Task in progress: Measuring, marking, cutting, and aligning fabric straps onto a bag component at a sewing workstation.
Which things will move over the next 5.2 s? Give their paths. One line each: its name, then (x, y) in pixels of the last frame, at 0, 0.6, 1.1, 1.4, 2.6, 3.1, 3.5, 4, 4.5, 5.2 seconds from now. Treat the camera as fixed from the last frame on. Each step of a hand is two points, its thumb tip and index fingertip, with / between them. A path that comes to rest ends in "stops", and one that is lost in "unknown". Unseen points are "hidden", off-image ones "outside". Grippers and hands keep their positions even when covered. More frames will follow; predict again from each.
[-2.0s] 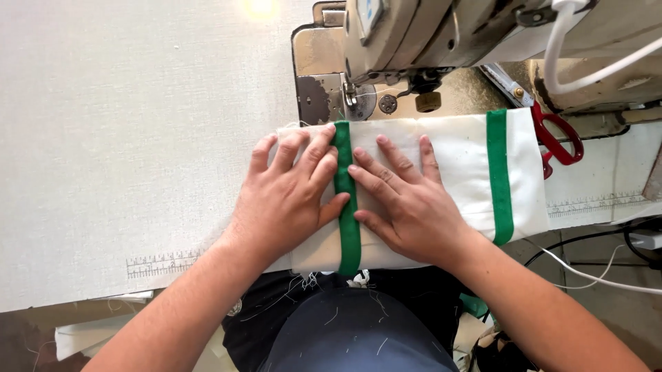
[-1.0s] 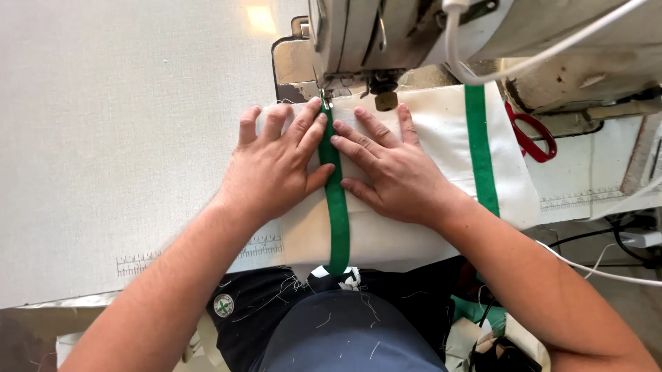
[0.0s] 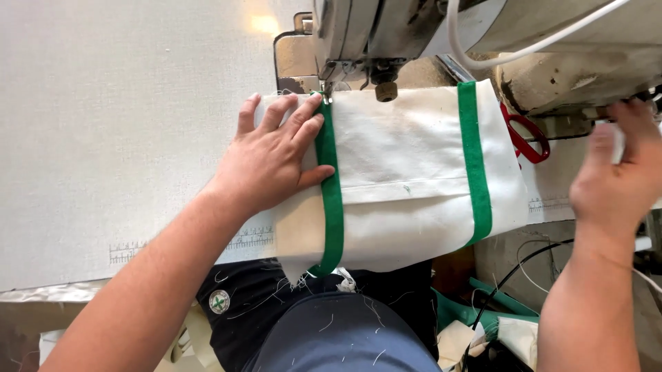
white fabric bag panel with green strap: (403, 186) (396, 187) (396, 186) (396, 184) (394, 186) (395, 175) (392, 159) (394, 133) (396, 137) (397, 132)
left hand: (333, 172)/(317, 122) (342, 260)/(316, 239) (301, 184)/(304, 187) (283, 216)/(268, 214) (327, 185)/(320, 157) (336, 207)/(322, 155) (333, 186)/(323, 129) (335, 154)/(322, 96) (327, 200)/(315, 158) (339, 211)/(327, 141)
right hand: (589, 124)/(602, 106) (384, 215)/(377, 172) (352, 219)/(336, 203) (361, 214)/(344, 195) (339, 238)/(326, 228) (342, 238)/(336, 195) (341, 220)/(332, 171) (345, 183)/(335, 135) (357, 224)/(346, 189) (359, 227)/(339, 195)

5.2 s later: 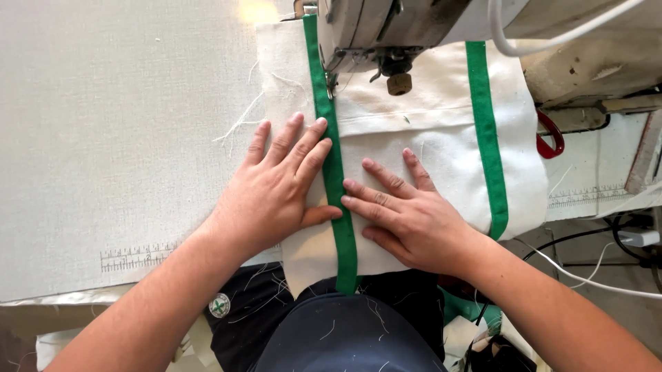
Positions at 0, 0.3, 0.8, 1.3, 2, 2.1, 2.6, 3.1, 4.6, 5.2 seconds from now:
white fabric bag panel with green strap: (403, 129) (403, 117) (399, 92) (400, 98) (398, 90) (396, 89) (397, 76) (387, 49) (389, 70) (221, 40)
left hand: (343, 214)/(328, 140) (340, 198)/(326, 126) (337, 239)/(329, 157) (338, 215)/(322, 147) (343, 219)/(325, 153) (345, 221)/(325, 153) (342, 196)/(324, 134) (338, 150)/(321, 89) outside (276, 124)/(250, 87)
right hand: (363, 231)/(342, 197) (360, 218)/(340, 182) (365, 197)/(348, 161) (368, 222)/(344, 198) (374, 244)/(349, 224) (375, 247)/(349, 228) (375, 230)/(348, 211) (371, 185)/(345, 165) (392, 223)/(410, 173) (411, 75)/(442, 91)

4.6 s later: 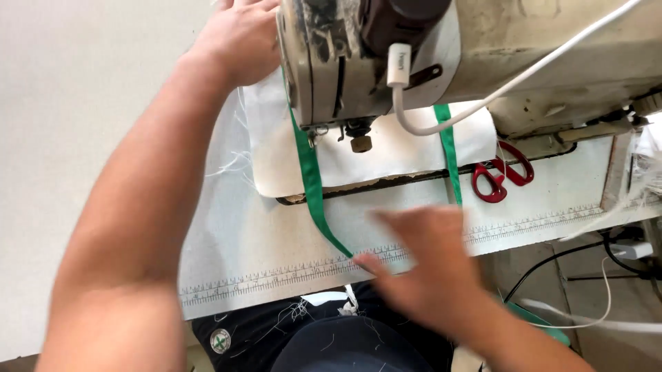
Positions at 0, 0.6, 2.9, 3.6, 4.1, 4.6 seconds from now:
white fabric bag panel with green strap: (367, 114) (215, 104) (216, 105) (241, 245) (238, 245) (234, 204)
left hand: (284, 37)/(294, 18) (267, 171)/(242, 141) (172, 141)/(160, 111) (332, 260)/(321, 199) (341, 295)/(330, 229) (337, 250)/(324, 184)
right hand: (378, 255)/(391, 207) (385, 120)/(416, 130) (577, 163)/(568, 148) (354, 259)/(348, 227) (347, 287)/(336, 239) (342, 244)/(329, 196)

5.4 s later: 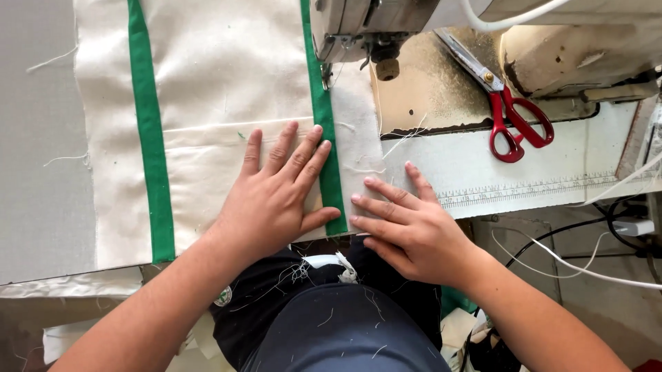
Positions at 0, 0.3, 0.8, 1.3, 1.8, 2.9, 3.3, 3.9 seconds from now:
white fabric bag panel with green strap: (233, 124) (231, 124) (228, 88) (224, 40) (219, 7) outside outside outside
left hand: (339, 214)/(328, 142) (342, 223)/(327, 154) (337, 188)/(324, 122) (332, 138)/(320, 74) (328, 103)/(318, 46) (323, 67)/(319, 4) (320, 68)/outside outside
right hand: (366, 241)/(350, 222) (364, 255)/(348, 225) (360, 220)/(344, 189) (354, 175)/(337, 142) (349, 145)/(332, 107) unknown

